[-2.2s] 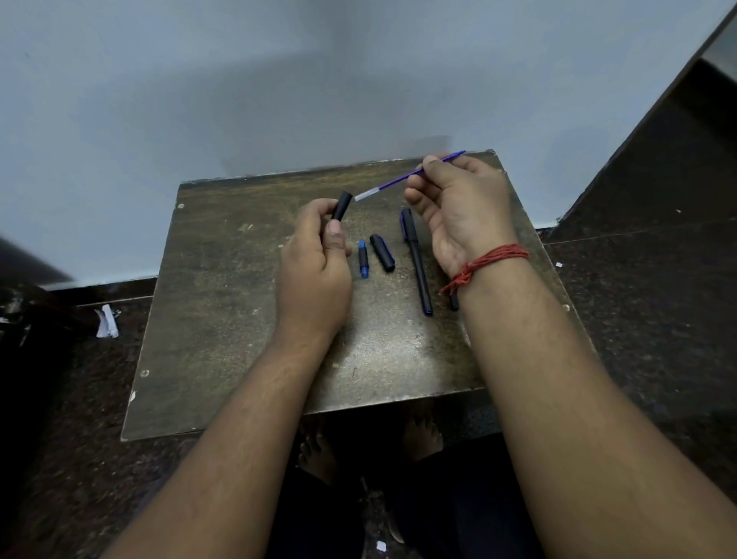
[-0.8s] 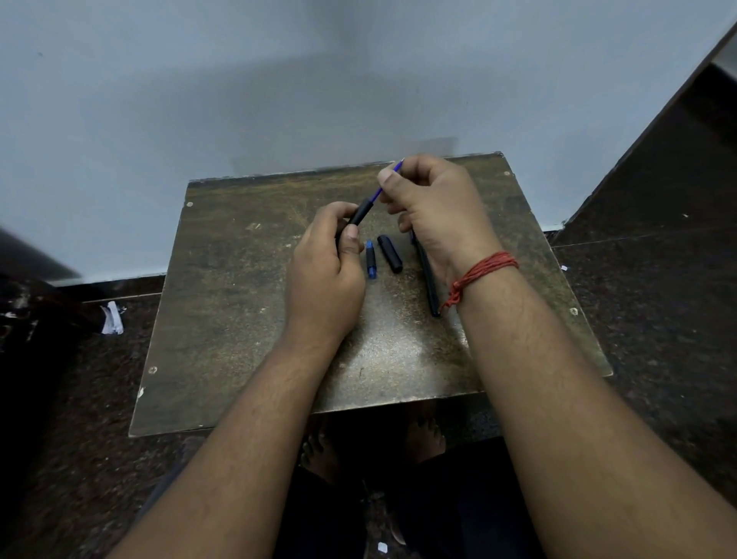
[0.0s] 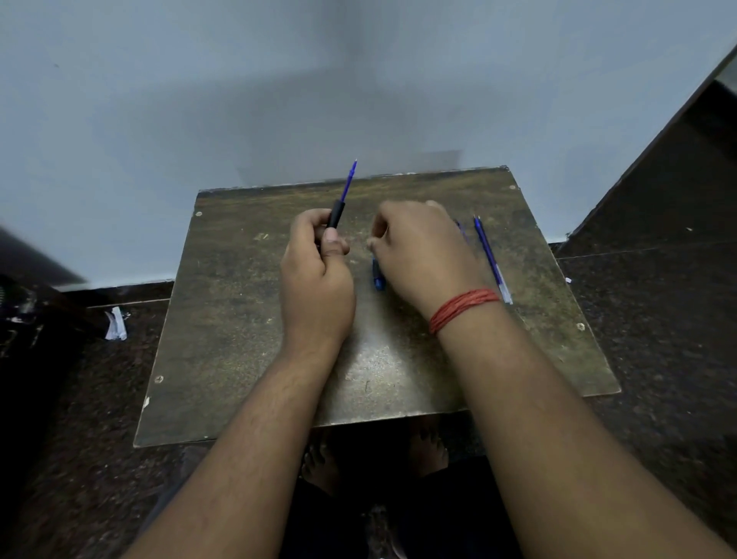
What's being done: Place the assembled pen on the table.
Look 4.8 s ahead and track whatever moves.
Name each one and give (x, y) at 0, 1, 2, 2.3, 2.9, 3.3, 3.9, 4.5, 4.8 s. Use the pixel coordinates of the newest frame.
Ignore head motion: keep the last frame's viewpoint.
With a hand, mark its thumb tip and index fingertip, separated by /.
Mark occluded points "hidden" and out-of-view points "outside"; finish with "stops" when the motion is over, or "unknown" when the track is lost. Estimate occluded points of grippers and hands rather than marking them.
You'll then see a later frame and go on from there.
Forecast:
black pen barrel: (332, 226) (327, 222) (368, 242) (367, 241) (363, 236) (372, 234) (373, 233) (373, 231) (370, 228)
blue ink refill: (347, 189) (338, 187) (403, 208) (400, 211) hidden hidden hidden hidden hidden
black and blue pen tip section: (378, 274) (359, 257) (445, 174) (430, 182) (397, 197) (407, 197) (406, 197) (405, 196) (400, 193)
left hand: (328, 231)/(336, 219) (321, 228)/(329, 216) (368, 245)/(377, 227) (367, 244)/(375, 226) (360, 241)/(370, 222) (369, 240)/(376, 223) (368, 241)/(375, 223) stops
right hand: (371, 234)/(377, 234) (363, 252)/(365, 243) (442, 173)/(449, 172) (426, 181)/(429, 179) (393, 202)/(394, 198) (390, 183)/(409, 204) (389, 180)/(405, 203) (389, 171)/(400, 198) (395, 183)/(398, 187)

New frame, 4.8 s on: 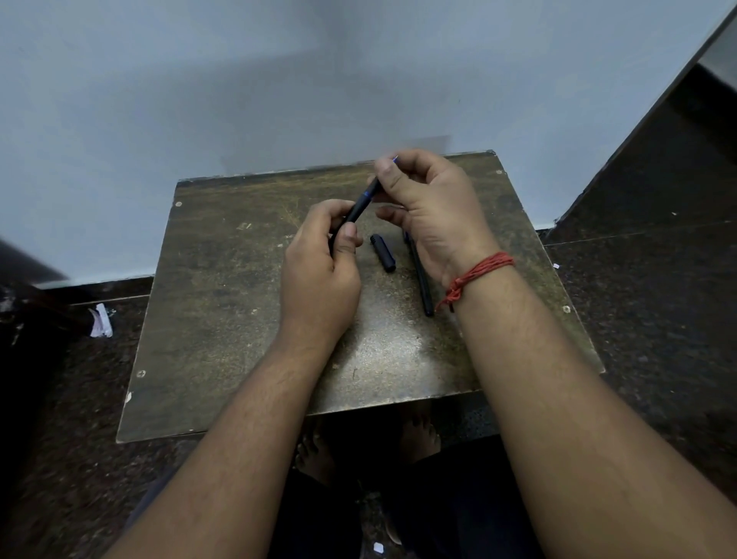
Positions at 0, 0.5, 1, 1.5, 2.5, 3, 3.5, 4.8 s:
black pen barrel: (354, 213) (354, 212) (354, 213) (355, 212) (359, 215) (333, 207) (322, 206) (359, 216)
black and blue pen tip section: (382, 176) (381, 175) (380, 176) (380, 175) (386, 187) (351, 170) (336, 171) hidden
black pen cap with blue clip: (383, 252) (383, 252) (383, 252) (383, 252) (383, 252) (383, 252) (365, 239) (384, 180)
left hand: (346, 227)/(356, 208) (346, 226)/(354, 207) (346, 226)/(356, 207) (347, 225)/(357, 207) (347, 231)/(356, 221) (328, 221)/(331, 210) (317, 220)/(318, 210) (344, 232)/(355, 224)
right hand: (378, 166)/(381, 170) (379, 167)/(374, 173) (373, 172)/(371, 174) (378, 170)/(377, 171) (383, 174)/(385, 183) (375, 175)/(381, 182) (365, 233)/(369, 230) (392, 178)/(396, 179)

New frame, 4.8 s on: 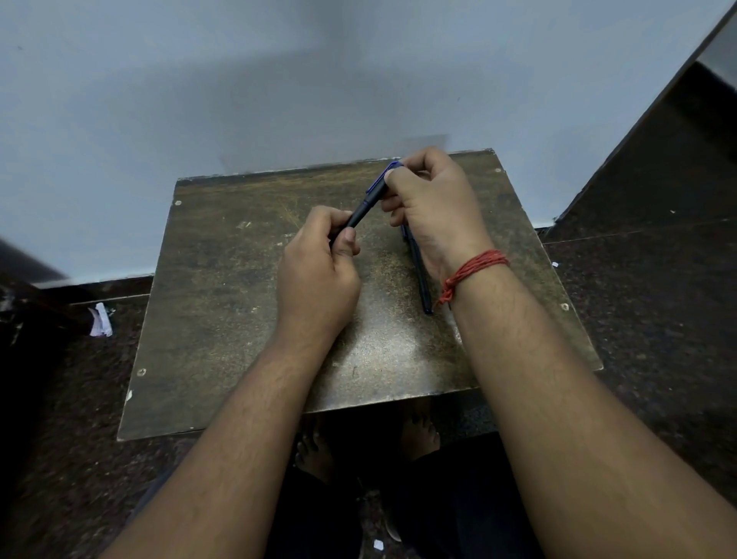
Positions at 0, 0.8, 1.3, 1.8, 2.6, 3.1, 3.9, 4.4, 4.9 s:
black pen barrel: (358, 214) (377, 212) (401, 268) (398, 269) (360, 271) (297, 263) hidden hidden hidden
black pen cap with blue clip: (383, 179) (377, 178) (390, 226) (387, 230) (355, 234) (292, 240) hidden hidden hidden
capped black pen with blue clip: (418, 266) (418, 266) (418, 266) (418, 266) (331, 249) (273, 238) hidden hidden hidden
capped black pen: hidden hidden hidden (454, 286) (372, 249) (320, 224) (326, 231) (329, 236) (329, 236)
pair of blue ink refills: (469, 239) (469, 239) (469, 239) (469, 239) (469, 239) (469, 239) (461, 227) (393, 243) (391, 240)
left hand: (343, 230)/(354, 223) (375, 236)/(370, 229) (345, 230)/(348, 223) (339, 230)/(320, 210) (318, 226)/(302, 205) (244, 254)/(241, 227) (349, 255)/(334, 221) (326, 243)/(303, 213) (322, 240)/(299, 209)
right hand: (391, 176)/(395, 177) (366, 192)/(373, 187) (397, 227)/(402, 218) (408, 238)/(432, 223) (361, 255)/(365, 225) (305, 262)/(304, 241) (462, 237)/(469, 218) (411, 250)/(398, 241) (404, 246)/(397, 237)

